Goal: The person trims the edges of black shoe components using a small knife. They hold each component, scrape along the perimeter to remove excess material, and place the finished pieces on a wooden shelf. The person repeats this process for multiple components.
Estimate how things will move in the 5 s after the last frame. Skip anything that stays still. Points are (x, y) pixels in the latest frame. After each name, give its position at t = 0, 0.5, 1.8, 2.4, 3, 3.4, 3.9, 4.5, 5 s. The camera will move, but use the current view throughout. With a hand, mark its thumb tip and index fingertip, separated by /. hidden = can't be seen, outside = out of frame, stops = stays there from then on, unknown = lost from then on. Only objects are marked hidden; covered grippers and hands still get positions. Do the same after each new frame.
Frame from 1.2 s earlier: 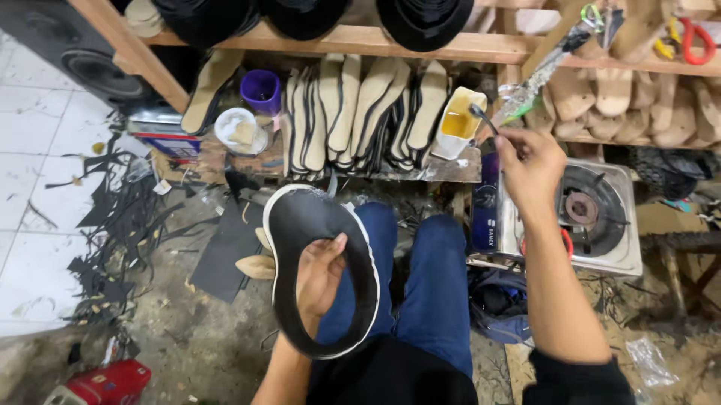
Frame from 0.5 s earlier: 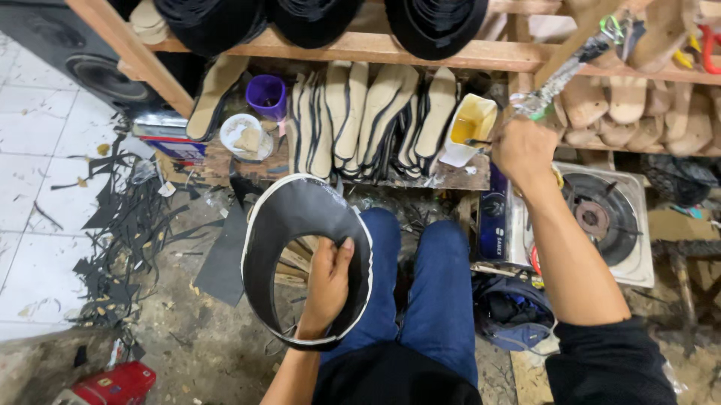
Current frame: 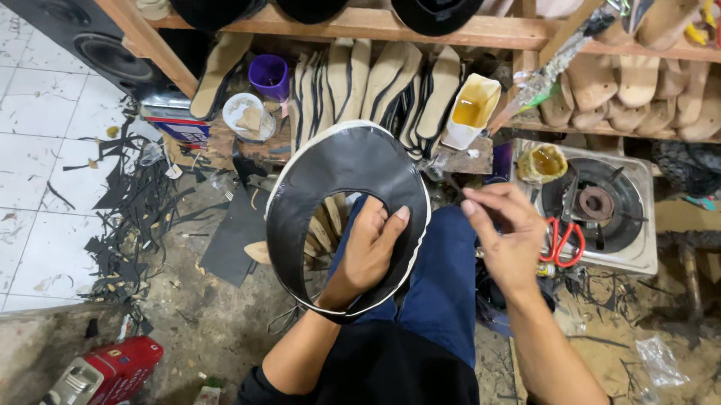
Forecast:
black shoe upper with white edge: (344, 178) (336, 182) (369, 225) (351, 191) (338, 187) (335, 174) (347, 195) (317, 162) (407, 132)
small dark knife-like hand tool: (456, 188) (459, 223) (439, 265) (444, 223) (436, 243) (442, 281) (459, 210) (494, 213) (490, 265)
left hand: (404, 211)/(411, 186) (394, 210)/(382, 216) (367, 187)/(354, 161) (388, 221)/(379, 225) (375, 204)/(359, 226) (370, 190)/(354, 215) (403, 246)/(408, 205) (363, 171)/(357, 176) (402, 163)/(398, 147)
right hand: (467, 207)/(469, 193) (460, 232)/(461, 220) (460, 275)/(454, 262) (468, 237)/(467, 223) (457, 252)/(458, 243) (464, 291)/(459, 280) (483, 219)/(481, 206) (470, 223)/(468, 184) (435, 246)/(458, 229)

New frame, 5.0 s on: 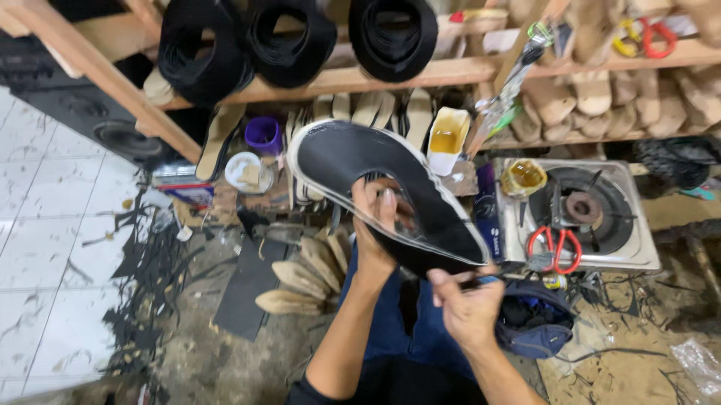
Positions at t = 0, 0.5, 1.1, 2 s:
black shoe upper with white edge: (385, 169) outside outside hidden
small dark knife-like hand tool: (484, 280) outside outside (461, 257)
left hand: (386, 196)/(380, 183) (379, 277)/(365, 255) (374, 267)/(361, 249) (396, 292)/(393, 257)
right hand: (430, 269)/(449, 249) (680, 38)/outside outside (458, 250)/(467, 235)

